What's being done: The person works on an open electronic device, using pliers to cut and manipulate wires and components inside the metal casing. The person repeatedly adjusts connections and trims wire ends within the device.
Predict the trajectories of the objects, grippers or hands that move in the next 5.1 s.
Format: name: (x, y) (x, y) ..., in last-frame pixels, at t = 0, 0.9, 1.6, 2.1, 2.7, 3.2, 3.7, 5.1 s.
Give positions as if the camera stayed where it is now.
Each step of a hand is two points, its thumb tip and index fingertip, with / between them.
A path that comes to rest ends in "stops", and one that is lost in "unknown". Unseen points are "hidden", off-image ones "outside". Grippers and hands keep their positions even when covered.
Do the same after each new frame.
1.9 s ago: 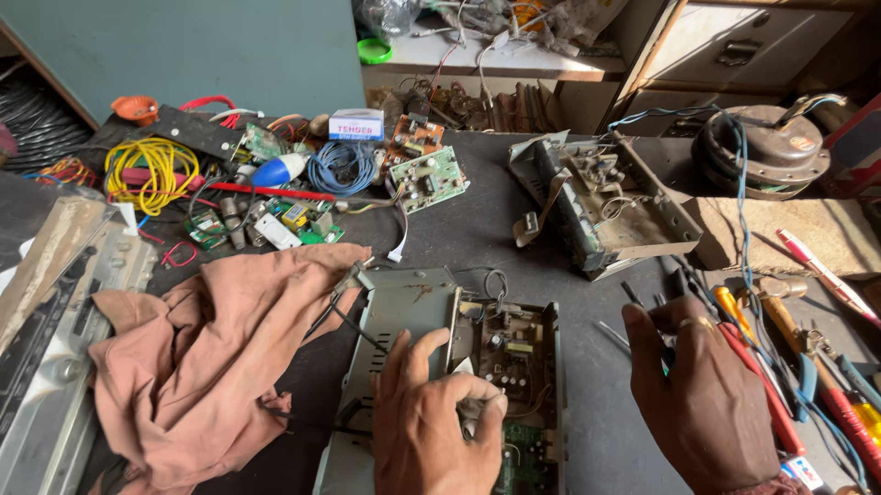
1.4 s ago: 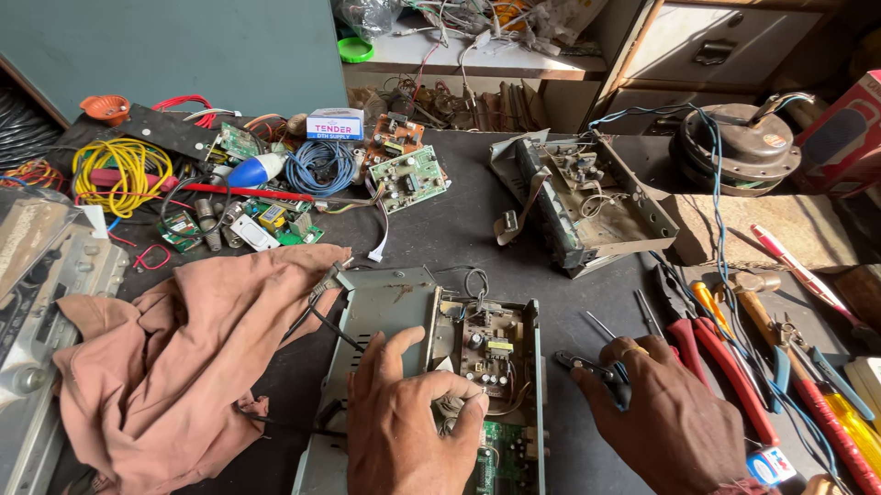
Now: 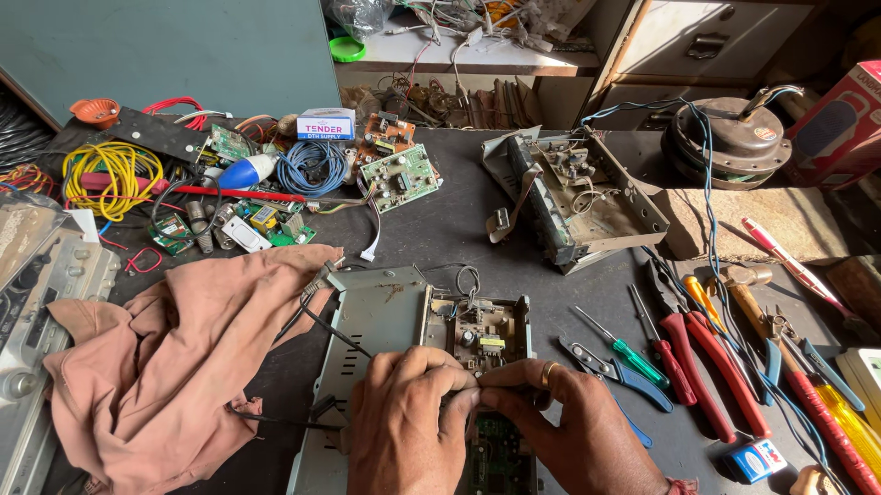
blue-handled wire cutter pliers: (614, 374) (614, 374) (614, 374) (614, 374) (614, 374) (603, 393) (564, 400) (507, 364)
thin multi-strand device wire: (478, 389) (472, 393) (472, 395) (474, 404) (480, 361) (483, 355) (481, 343) (477, 346)
left hand: (469, 398)/(464, 393) (464, 383)/(440, 390) (467, 384)/(445, 396) (466, 381)/(440, 382) (478, 371)/(464, 358) (488, 365)/(472, 354) (484, 355)/(471, 344) (481, 356)/(471, 344)
right hand: (492, 402)/(483, 379) (492, 412)/(483, 387) (488, 418)/(477, 391) (500, 430)/(500, 414) (555, 380)/(569, 350) (593, 426)/(605, 374) (533, 403)/(565, 363) (520, 395)/(510, 310)

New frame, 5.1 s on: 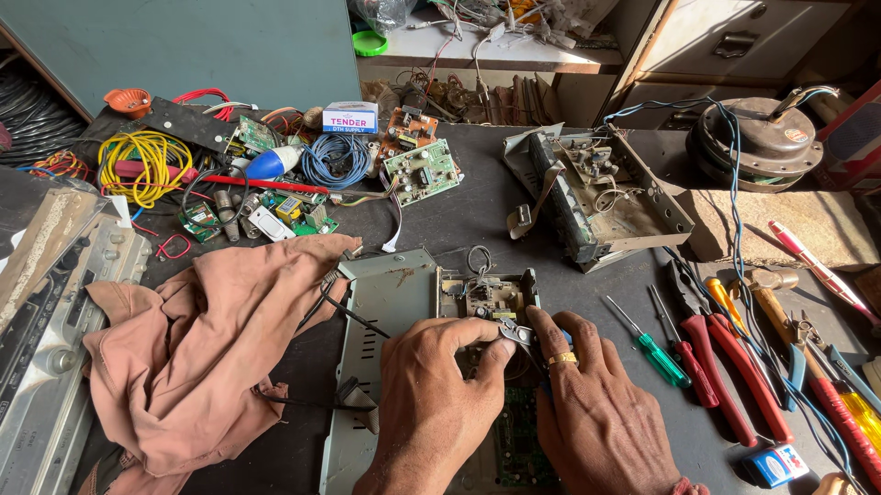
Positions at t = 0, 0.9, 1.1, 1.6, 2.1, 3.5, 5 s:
blue-handled wire cutter pliers: (537, 355) (555, 347) (541, 356) (536, 355) (624, 332) (617, 349) (593, 368)
thin multi-strand device wire: (504, 337) (505, 330) (504, 336) (503, 337) (500, 337) (491, 369) (494, 353)
left hand: (508, 346)/(497, 335) (500, 338)/(495, 330) (505, 342)/(494, 333) (507, 348)/(497, 343) (499, 351)/(492, 346) (489, 389)/(474, 371) (493, 359)/(480, 354)
right hand: (544, 388)/(537, 302) (561, 380)/(554, 299) (544, 392)/(530, 302) (546, 389)/(536, 326) (608, 359)/(629, 321) (502, 372)/(502, 341) (574, 370)/(583, 361)

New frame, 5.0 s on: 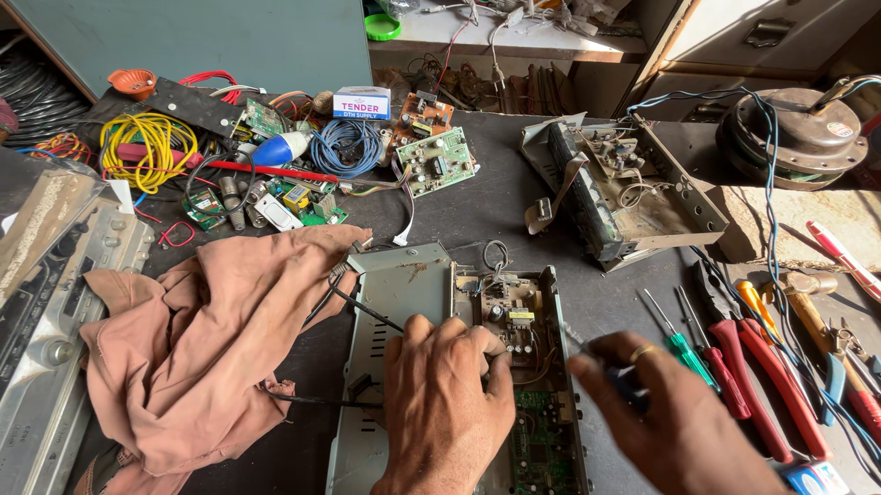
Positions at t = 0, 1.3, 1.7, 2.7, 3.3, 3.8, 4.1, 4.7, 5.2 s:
blue-handled wire cutter pliers: (610, 374) (646, 379) stops
thin multi-strand device wire: (504, 355) (503, 389) (506, 386) (508, 369) (504, 357) stops
left hand: (503, 362)/(489, 356) (514, 420)/(493, 392) (509, 407)/(492, 382) (502, 387)/(494, 373) (486, 368)/(478, 364) (486, 369)/(476, 356) (488, 368)/(481, 354) (491, 368)/(483, 352) (496, 369)/(487, 354)
right hand: (588, 374)/(597, 365) (533, 392)/(520, 363) (515, 393)/(514, 376) (522, 380)/(514, 355) (526, 375)/(519, 341) (526, 380)/(517, 344) (523, 385)/(520, 350) (519, 381)/(507, 346) (515, 381)/(518, 354)

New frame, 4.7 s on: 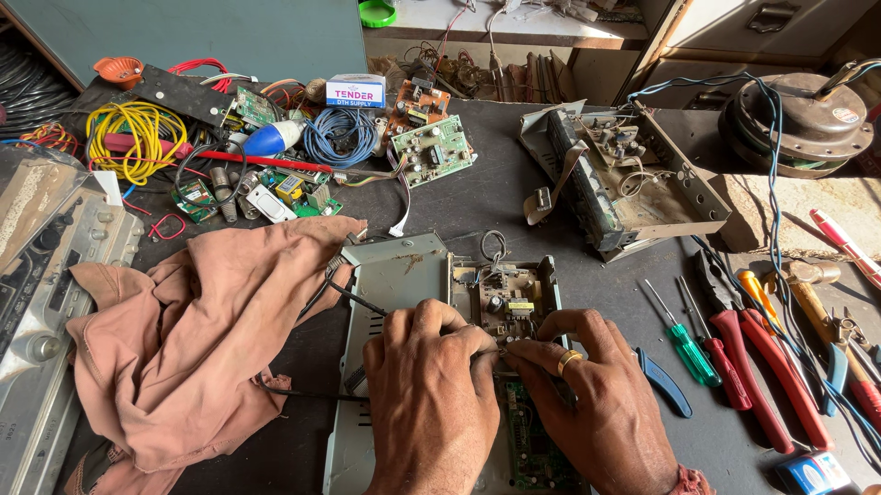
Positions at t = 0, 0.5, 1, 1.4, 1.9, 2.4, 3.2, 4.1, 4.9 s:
thin multi-strand device wire: (501, 351) (504, 353) (514, 349) (519, 351) (523, 356) (511, 367) (530, 355) (522, 371) (545, 349)
left hand: (492, 361)/(483, 345) (497, 362)/(488, 347) (499, 362)/(493, 345) (504, 364)/(494, 345) (496, 362)/(505, 346) (486, 359)/(499, 336) (481, 362)/(496, 332) (480, 354)/(490, 336) (481, 354)/(491, 340)
right hand: (521, 374)/(509, 338) (517, 374)/(519, 347) (535, 362)/(529, 323) (534, 376)/(530, 343) (535, 386)/(542, 352) (532, 404)/(532, 388) (555, 362)/(552, 348) (568, 367)/(559, 350) (544, 365)/(539, 373)

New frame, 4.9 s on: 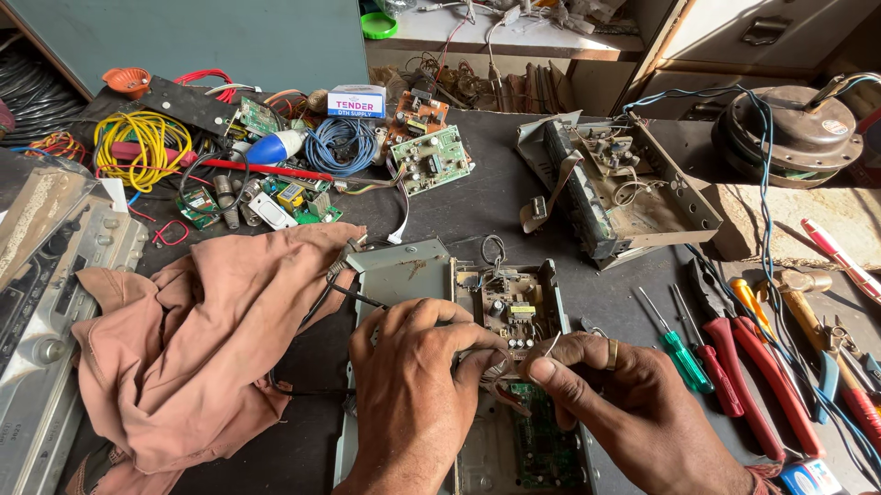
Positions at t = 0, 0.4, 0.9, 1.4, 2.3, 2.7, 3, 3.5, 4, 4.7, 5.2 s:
blue-handled wire cutter pliers: (595, 334) (595, 334) (595, 334) (632, 365) (585, 353) (584, 356) (578, 357) (575, 359) (575, 352) (567, 358) (580, 354)
thin multi-strand device wire: (542, 355) (550, 331) (527, 325) (530, 331) (539, 312) (547, 323) (539, 321) stops
left hand: (481, 359)/(490, 346) (526, 354)/(508, 315) (518, 350)/(508, 340) (519, 343)/(513, 340) (533, 325)/(531, 316) (548, 330)/(541, 329) (542, 335)/(540, 327) (542, 334)/(539, 324) (533, 325)/(532, 319) stops
right hand: (541, 371)/(536, 378) (554, 343)/(543, 342) (603, 352)/(615, 334) (627, 392)/(652, 363) (579, 390)/(566, 293) (572, 389)/(568, 288) (562, 386)/(569, 305) (558, 383)/(567, 317) (561, 386)/(565, 304) (547, 372)/(565, 343) (552, 354)/(558, 331)

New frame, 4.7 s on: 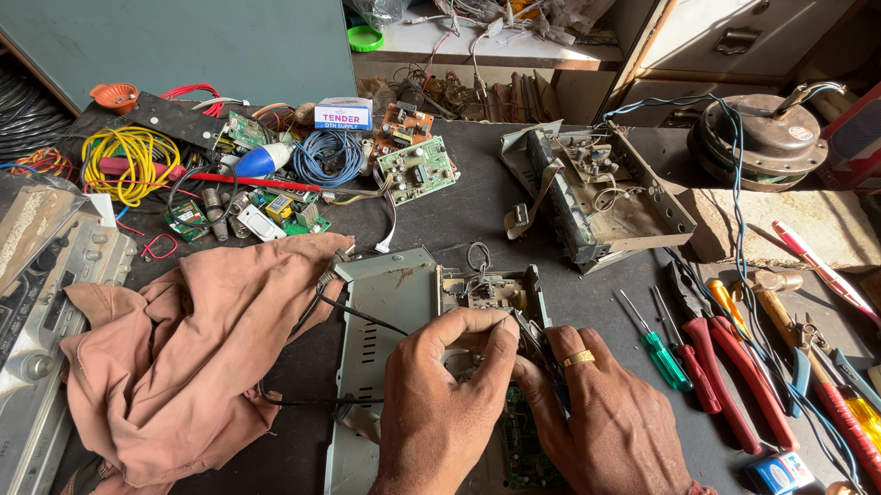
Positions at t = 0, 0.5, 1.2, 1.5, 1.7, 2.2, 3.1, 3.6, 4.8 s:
blue-handled wire cutter pliers: (545, 359) (555, 354) (606, 332) (611, 332) (614, 342) (592, 343) (616, 345) stops
thin multi-strand device wire: (513, 318) (519, 321) (514, 326) (510, 313) (508, 312) (508, 312) (492, 355) (503, 352) (493, 357)
left hand: (510, 326)/(509, 325) (514, 326)/(508, 319) (505, 333)/(506, 321) (508, 308)/(506, 316) (503, 308)/(505, 319) (506, 308)/(506, 320) (486, 360)/(471, 362) (488, 351)/(483, 345) (474, 357)/(473, 356)
right hand: (530, 373)/(547, 345) (533, 356)/(539, 333) (592, 316)/(610, 305) (587, 327)/(610, 311) (590, 335)/(614, 324) (561, 334)/(578, 309) (578, 351)/(585, 322) (524, 384)/(517, 344) (510, 379)/(505, 343)

